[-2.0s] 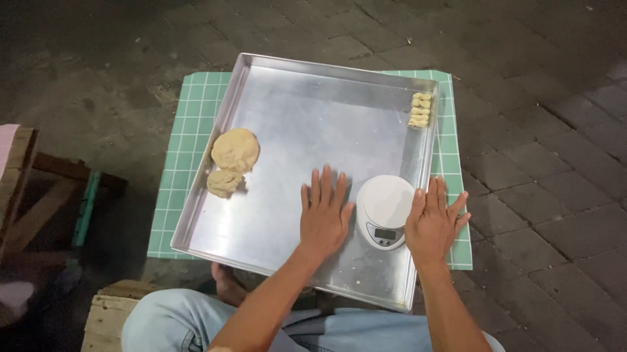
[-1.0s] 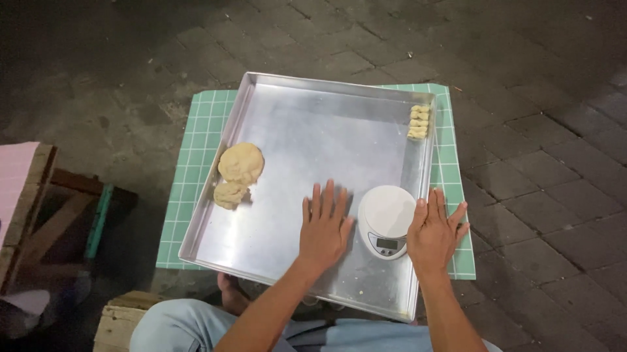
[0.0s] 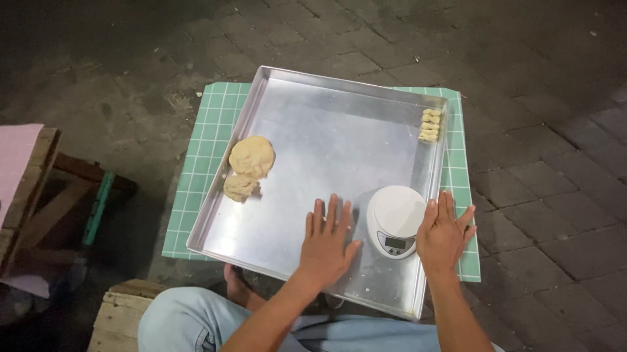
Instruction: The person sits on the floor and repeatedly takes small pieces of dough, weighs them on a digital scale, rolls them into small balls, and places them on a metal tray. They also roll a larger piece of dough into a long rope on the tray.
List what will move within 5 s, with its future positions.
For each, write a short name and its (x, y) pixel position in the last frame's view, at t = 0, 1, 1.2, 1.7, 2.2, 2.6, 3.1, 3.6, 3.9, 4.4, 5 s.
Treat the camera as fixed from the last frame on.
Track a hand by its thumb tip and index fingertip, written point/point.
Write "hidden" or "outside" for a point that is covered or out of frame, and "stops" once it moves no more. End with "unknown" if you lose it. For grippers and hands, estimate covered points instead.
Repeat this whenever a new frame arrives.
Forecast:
thin dough rope: hidden hidden (319, 223) (310, 200) (299, 201) (298, 202) (295, 209) stops
left hand: (358, 244)/(345, 205) (310, 220)/(312, 225) (312, 223)/(312, 226) (295, 204)/(300, 202) (291, 205)/(293, 207) (287, 208)/(288, 210) (286, 213)/(286, 215) (282, 217)/(283, 220) (287, 214)/(285, 212) (291, 218)/(289, 220) (284, 216)/(287, 218)
right hand: (433, 203)/(442, 195) (313, 244)/(316, 212) (324, 236)/(323, 220) (323, 205)/(316, 192) (301, 213)/(304, 187) (301, 217)/(307, 191) (299, 228)/(298, 201) (296, 229)/(301, 200) (301, 225)/(295, 198) (303, 227)/(297, 201) (299, 227)/(300, 201)

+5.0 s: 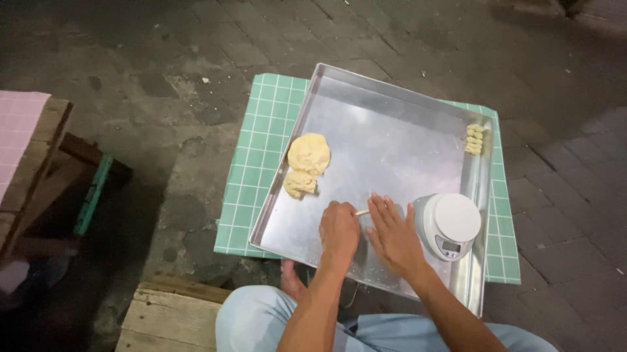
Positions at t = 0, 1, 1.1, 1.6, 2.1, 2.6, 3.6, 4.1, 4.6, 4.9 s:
left hand: (352, 214)/(354, 216) (353, 216)/(354, 217) (352, 216)/(353, 215) (353, 217)/(353, 218) (353, 216)/(353, 218) (351, 217)/(351, 217) (343, 219)/(343, 220) stops
right hand: (368, 226)/(367, 201) (362, 226)/(364, 199) (360, 220)/(362, 194) (364, 217)/(369, 190) (367, 209)/(375, 184) (373, 211)/(385, 186) (371, 216)/(383, 188) (378, 223)/(389, 196) (381, 226)/(398, 199) (393, 218)/(394, 199)

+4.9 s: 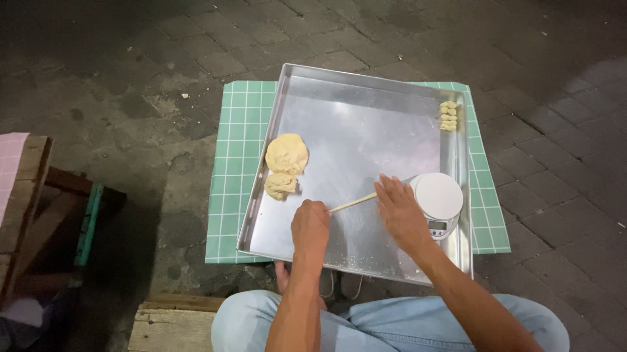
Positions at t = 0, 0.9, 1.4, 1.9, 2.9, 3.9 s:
thin dough rope: (355, 201) (377, 231) (416, 193) (411, 188) (399, 191) (399, 188)
left hand: (324, 213)/(324, 215) (372, 243)/(367, 244) (400, 207)/(396, 208) (401, 183)/(399, 189) (398, 177)/(395, 182) (397, 188)/(397, 182)
right hand: (376, 205)/(375, 186) (383, 222)/(377, 223) (428, 185)/(423, 180) (417, 180)/(411, 181) (400, 194)/(396, 194) (405, 186)/(404, 191)

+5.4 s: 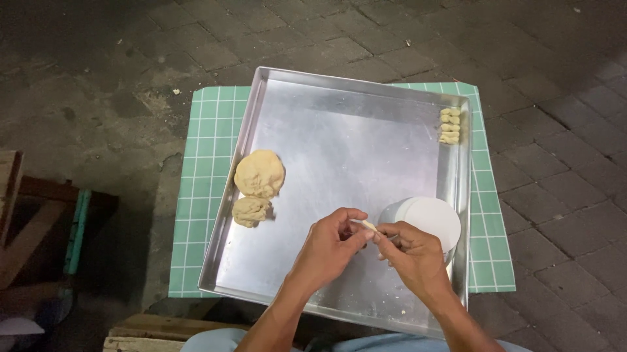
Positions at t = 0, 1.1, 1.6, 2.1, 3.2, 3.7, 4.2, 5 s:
thin dough rope: (368, 226) (375, 229) (377, 231) (380, 231) (383, 228) (387, 232) (385, 232) (384, 228)
left hand: (368, 232)/(368, 220) (368, 235)/(373, 227) (370, 230)/(374, 226) (369, 226)/(372, 223) (364, 236)/(376, 221) (374, 238)/(384, 224) (375, 232)/(377, 230) (369, 224)/(375, 221)
right hand: (375, 236)/(374, 234) (378, 238)/(378, 227) (377, 240)/(376, 227) (379, 241)/(378, 225) (383, 233)/(388, 226) (385, 233)/(389, 230) (390, 232)/(386, 226) (393, 225)/(387, 209)

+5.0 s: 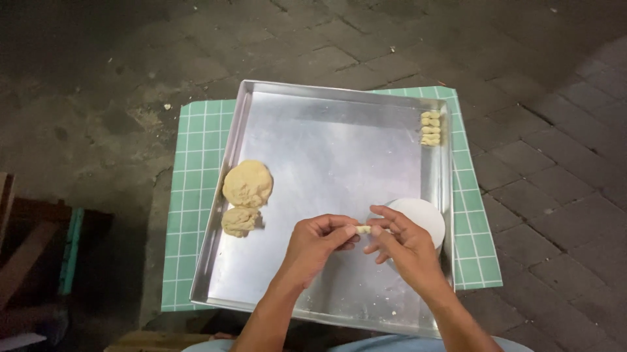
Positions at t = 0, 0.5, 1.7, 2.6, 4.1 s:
thin dough rope: (363, 230) (432, 166) (436, 149) (431, 153) (431, 153)
left hand: (352, 227)/(358, 224) (424, 165)/(426, 165) (434, 153)/(433, 148) (366, 178)/(367, 168) (322, 283)/(332, 268)
right hand: (376, 227)/(371, 212) (552, 187)/(539, 177) (570, 184)/(556, 175) (535, 185)/(529, 175) (466, 184)/(469, 173)

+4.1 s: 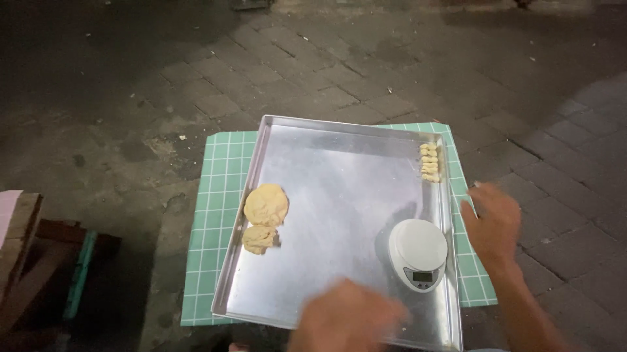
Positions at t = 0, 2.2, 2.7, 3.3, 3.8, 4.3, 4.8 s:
small dough piece: hidden hidden hidden hidden hidden (273, 237) (326, 284)
right hand: (464, 205)/(467, 194) outside (411, 330)/outside (372, 303)/(368, 298) (267, 245)/(270, 227) (272, 247)/(275, 241) (334, 295)/(332, 283)

